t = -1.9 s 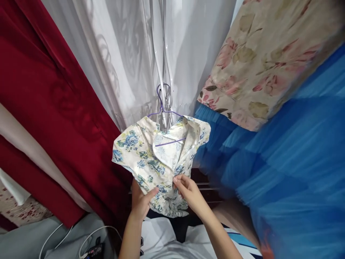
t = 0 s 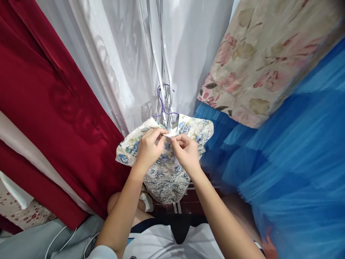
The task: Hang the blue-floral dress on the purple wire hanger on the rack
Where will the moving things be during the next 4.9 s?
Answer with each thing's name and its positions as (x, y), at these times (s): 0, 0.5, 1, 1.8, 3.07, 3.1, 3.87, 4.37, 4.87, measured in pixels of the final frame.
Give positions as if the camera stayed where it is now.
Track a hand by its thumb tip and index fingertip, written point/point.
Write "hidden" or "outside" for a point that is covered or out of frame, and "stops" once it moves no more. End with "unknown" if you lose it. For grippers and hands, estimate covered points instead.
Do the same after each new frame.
blue-floral white dress: (166, 160) (164, 161) (180, 166) (207, 205) (224, 165) (225, 164) (180, 161) (173, 159) (174, 165)
left hand: (165, 137)/(169, 136) (136, 125)/(134, 125) unknown
right hand: (171, 138)/(173, 144) (168, 149)/(173, 154) (180, 173)/(185, 179) (206, 173)/(207, 183) (223, 130)/(225, 133) (223, 127)/(225, 131) (183, 121)/(185, 124) (187, 122)/(186, 127) (221, 115)/(216, 124)

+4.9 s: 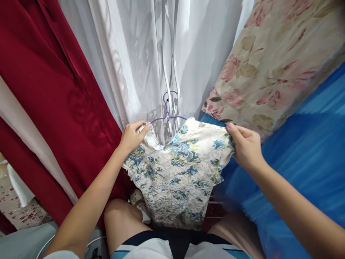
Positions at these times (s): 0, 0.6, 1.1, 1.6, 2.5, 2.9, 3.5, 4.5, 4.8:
blue-floral white dress: (178, 173) (160, 185) (144, 197) (173, 167) (178, 175) (186, 176) (184, 175) (185, 171) (193, 167)
purple wire hanger: (168, 119) (169, 136) (171, 152) (183, 120) (183, 125) (185, 127) stops
right hand: (225, 128)/(220, 136) (185, 186)/(175, 160) (198, 179)/(200, 149) (215, 148)/(218, 131) (230, 148)/(219, 122) (232, 169)/(239, 157) (197, 191)/(202, 206) (186, 192)/(190, 205) (188, 190)/(192, 204)

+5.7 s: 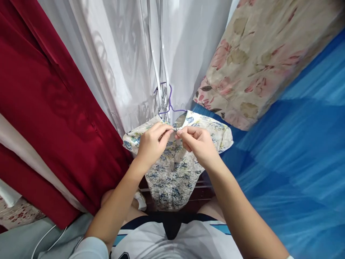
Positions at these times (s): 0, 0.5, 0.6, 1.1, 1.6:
blue-floral white dress: (174, 160) (174, 147) (176, 152) (198, 154) (222, 171)
left hand: (172, 133)/(175, 131) (119, 126)/(121, 128) unknown
right hand: (177, 131)/(179, 140) (168, 159)/(176, 166) (166, 164)/(174, 171) (182, 185)/(183, 172) (195, 182)/(192, 171)

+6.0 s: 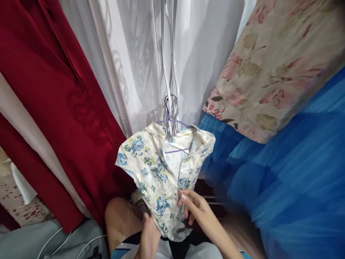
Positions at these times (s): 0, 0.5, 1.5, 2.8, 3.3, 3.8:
blue-floral white dress: (166, 176) (167, 177) (172, 170) (180, 169) (191, 208) (219, 188)
left hand: (161, 209)/(162, 204) (162, 215)/(162, 208) (179, 205)/(183, 209) unknown
right hand: (181, 197)/(178, 199) (174, 190)/(176, 198) (176, 152)/(177, 157) (169, 184)/(172, 188) (183, 212)/(176, 202) (230, 153)/(229, 154)

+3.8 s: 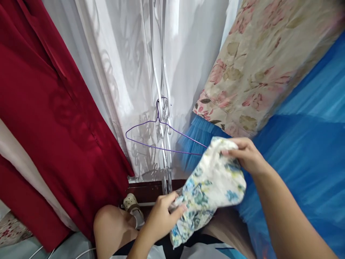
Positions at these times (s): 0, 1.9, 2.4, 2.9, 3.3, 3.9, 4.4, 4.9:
blue-floral white dress: (210, 187) hidden (153, 191) (165, 177) (178, 179) (175, 174) (181, 168) (179, 169)
purple wire hanger: (163, 134) hidden (175, 142) (173, 121) (177, 126) stops
right hand: (219, 152)/(219, 153) (167, 216)/(151, 194) (207, 172)/(207, 147) (212, 149)/(209, 128) (216, 162)/(221, 148) (188, 197)/(198, 209) (183, 171)/(186, 181) (182, 142)/(184, 151)

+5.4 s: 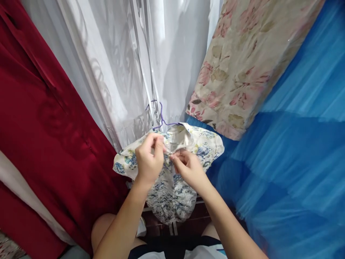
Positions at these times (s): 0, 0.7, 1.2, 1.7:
blue-floral white dress: (171, 173) (179, 175) (177, 171) (193, 174)
left hand: (160, 137)/(163, 141) (130, 156)/(128, 160) (126, 152)/(128, 151) (180, 182)/(177, 177)
right hand: (171, 156)/(174, 161) (187, 186)/(194, 198) (163, 195)/(169, 205) (194, 213)/(201, 220)

